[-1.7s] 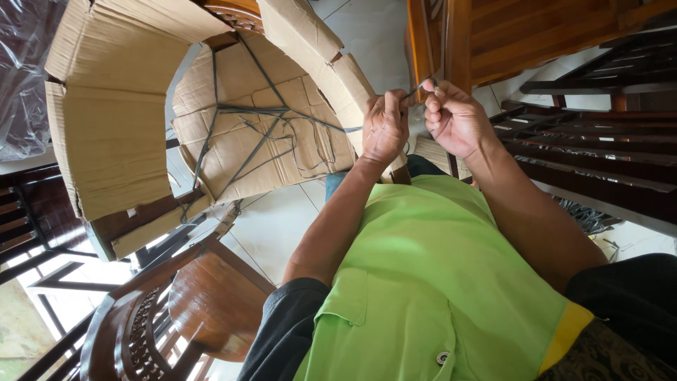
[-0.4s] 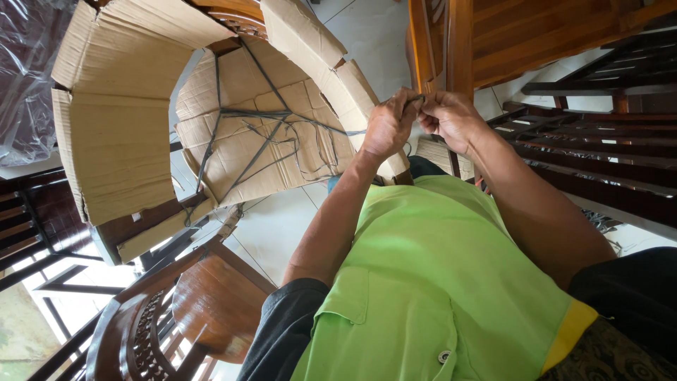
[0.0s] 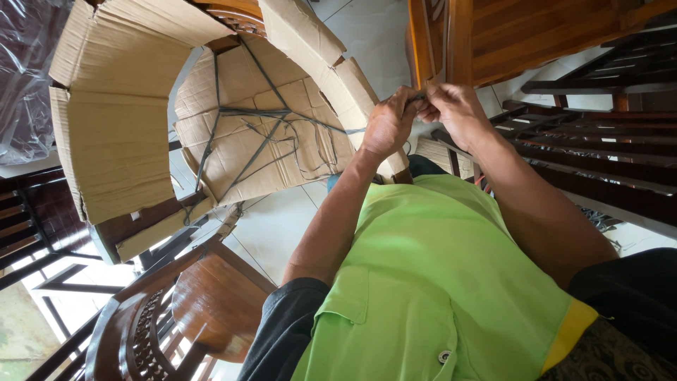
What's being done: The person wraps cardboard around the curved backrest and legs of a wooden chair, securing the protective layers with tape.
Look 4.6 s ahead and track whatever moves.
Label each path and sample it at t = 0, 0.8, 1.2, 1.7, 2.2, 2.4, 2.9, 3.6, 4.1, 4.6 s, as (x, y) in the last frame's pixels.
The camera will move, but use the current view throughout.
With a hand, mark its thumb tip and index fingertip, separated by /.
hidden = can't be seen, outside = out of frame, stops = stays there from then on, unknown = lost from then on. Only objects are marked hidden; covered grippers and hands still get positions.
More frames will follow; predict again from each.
left hand: (421, 105)/(419, 100) (419, 101)/(418, 100) (418, 102)/(421, 99) (417, 97)/(420, 95) (413, 92)/(417, 92) (412, 90)/(416, 92) (412, 89)/(417, 92) (419, 99)/(421, 97) (416, 99)/(414, 101) (406, 88)/(411, 90)
right hand: (427, 89)/(421, 98) (422, 89)/(419, 90) (423, 87)/(418, 90) (430, 82)/(419, 86) (421, 92)/(418, 82) (421, 90)/(419, 85) (417, 94)/(416, 97) (422, 90)/(423, 89) (420, 93)/(417, 82) (414, 88)/(418, 79)

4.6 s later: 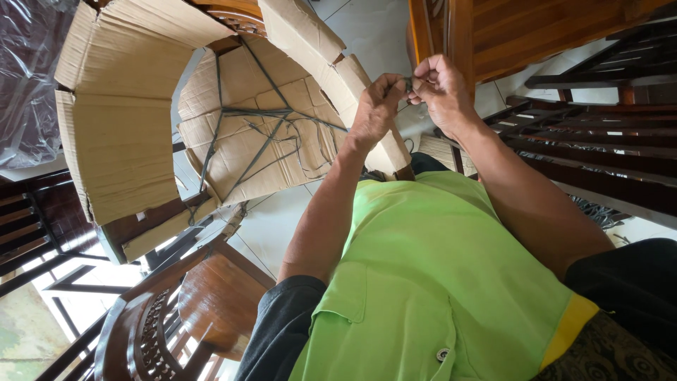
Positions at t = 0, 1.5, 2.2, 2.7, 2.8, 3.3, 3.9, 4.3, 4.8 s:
dark grey knotted tie strap: (408, 86) (411, 84) (422, 84) (418, 85) (419, 86) (423, 92) (427, 81) (425, 85) (417, 81)
left hand: (405, 84)/(410, 86) (405, 92)/(408, 90) (423, 92)/(425, 86) (420, 91)/(424, 89) (417, 90)/(423, 90) (419, 91)/(422, 96) (418, 89)/(421, 93) (421, 88)/(426, 90) (376, 70)/(397, 65)
right hand: (414, 84)/(417, 75) (417, 82)/(416, 79) (426, 77)/(423, 77) (420, 92)/(417, 73) (416, 96)/(416, 85) (429, 83)/(428, 90) (453, 68)/(435, 68) (422, 72)/(426, 82) (433, 57)/(428, 66)

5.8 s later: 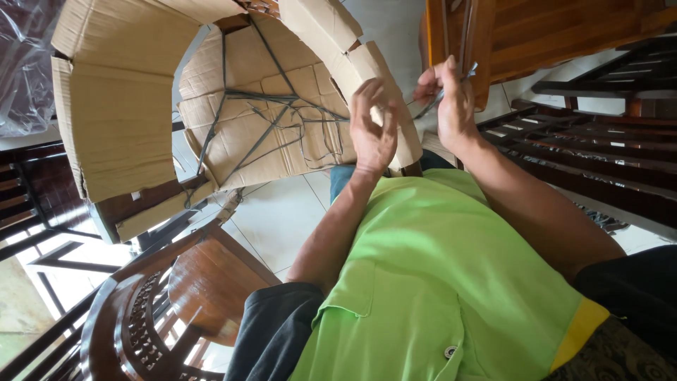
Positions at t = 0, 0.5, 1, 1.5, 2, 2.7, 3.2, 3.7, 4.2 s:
dark grey knotted tie strap: (427, 107) (416, 109) (402, 100) (371, 105) (397, 140) (382, 118) (381, 106) (413, 107) (419, 94)
left hand: (391, 105)/(383, 81) (414, 115)/(415, 97) (407, 103)/(408, 93) (335, 136)/(335, 129) (334, 141)/(329, 123) (323, 160)/(321, 165) (320, 180)/(318, 189) (421, 88)/(423, 100) (434, 66)/(437, 76)
right hand: (453, 63)/(422, 84) (416, 83)/(394, 71) (396, 96)/(389, 75) (379, 99)/(366, 82) (378, 91)/(363, 78) (379, 90)/(367, 76) (387, 97)/(372, 83) (400, 103)/(396, 101) (397, 104)/(396, 103)

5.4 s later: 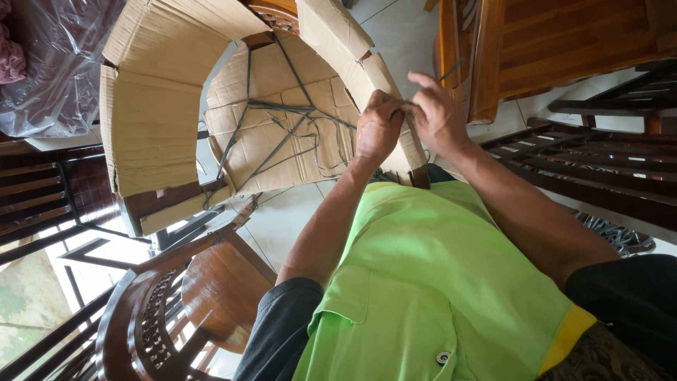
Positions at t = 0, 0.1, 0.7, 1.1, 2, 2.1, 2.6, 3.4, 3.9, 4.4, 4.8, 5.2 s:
left hand: (404, 112)/(407, 106) (402, 114)/(405, 108) (400, 113)/(402, 104) (400, 113)/(403, 104) (395, 118)/(393, 112) (398, 118)/(394, 111) (377, 121)/(376, 122) (405, 107)/(408, 102) (403, 106)/(408, 104) (405, 103)/(402, 107) (401, 103)/(393, 94) (407, 110)/(391, 86)
right hand: (410, 100)/(414, 111) (407, 99)/(413, 105) (403, 94)/(410, 101) (408, 94)/(412, 95) (402, 105)/(402, 109) (402, 104)/(400, 108) (416, 101)/(416, 105) (432, 114)/(436, 121) (422, 87)/(410, 86) (413, 99)/(415, 106) (411, 104)/(408, 95) (407, 101)/(408, 94)

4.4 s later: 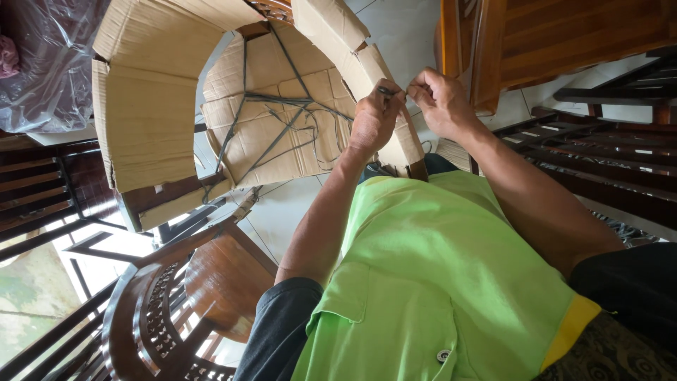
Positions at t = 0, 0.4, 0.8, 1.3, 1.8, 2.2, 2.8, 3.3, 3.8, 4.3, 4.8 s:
dark grey knotted tie strap: (402, 94) (397, 92) (400, 93) (391, 92) (395, 96) (400, 97) (394, 100) (381, 108) stops
left hand: (402, 94)/(400, 98) (399, 94)/(391, 84) (404, 101)/(389, 76) (399, 104)/(390, 76) (392, 102)/(391, 94) (400, 107)/(393, 102) (381, 114)/(378, 116) (333, 220)/(334, 222) (310, 249)/(312, 247) (294, 278)/(297, 277) (200, 235)/(182, 232)
right hand: (411, 89)/(414, 96) (409, 94)/(406, 85) (405, 91)/(406, 84) (403, 96)/(396, 94) (413, 106)/(406, 108) (404, 98)/(402, 104) (421, 87)/(415, 78) (394, 124)/(420, 84) (404, 123)/(415, 107) (404, 109)/(421, 90) (402, 111)/(429, 88)

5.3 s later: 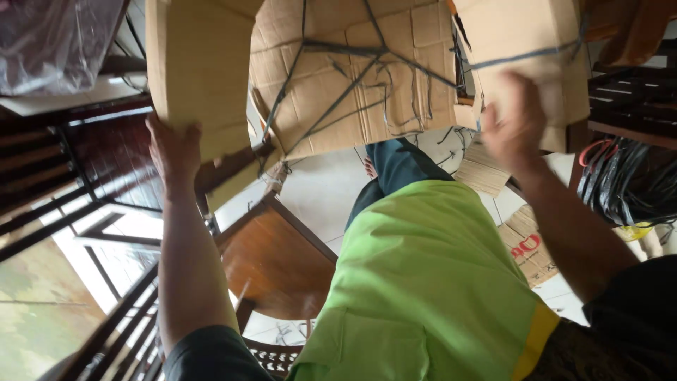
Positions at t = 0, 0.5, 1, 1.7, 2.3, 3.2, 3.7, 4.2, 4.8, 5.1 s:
long dark grey tie strap: (385, 97) (385, 97) (379, 91) (281, 55) (184, 120) (225, 123) (158, 102) (107, 67) (133, 90) (162, 100)
thin dark grey string piece: (415, 104) (415, 104) (402, 80) (286, 124) (204, 169) (231, 153) (252, 118) (247, 116) (241, 113) (241, 113)
left hand: (197, 126)/(163, 118) (200, 125)/(172, 130) (198, 124)/(171, 130) (195, 116)/(175, 117) (164, 72)/(198, 63) (218, 82)/(256, 101) (96, 36)/(129, 47) (143, 68)/(173, 86) (60, 88)/(76, 109) (60, 95)/(78, 116)
right hand: (490, 94)/(502, 70) (419, 115)/(443, 116) (383, 89)/(384, 96) (324, 39)/(328, 47) (228, 138)/(231, 145) (250, 139)/(257, 139) (271, 104)/(272, 90) (131, 66)/(129, 55) (292, 6)/(280, 15) (339, 36)/(327, 39)

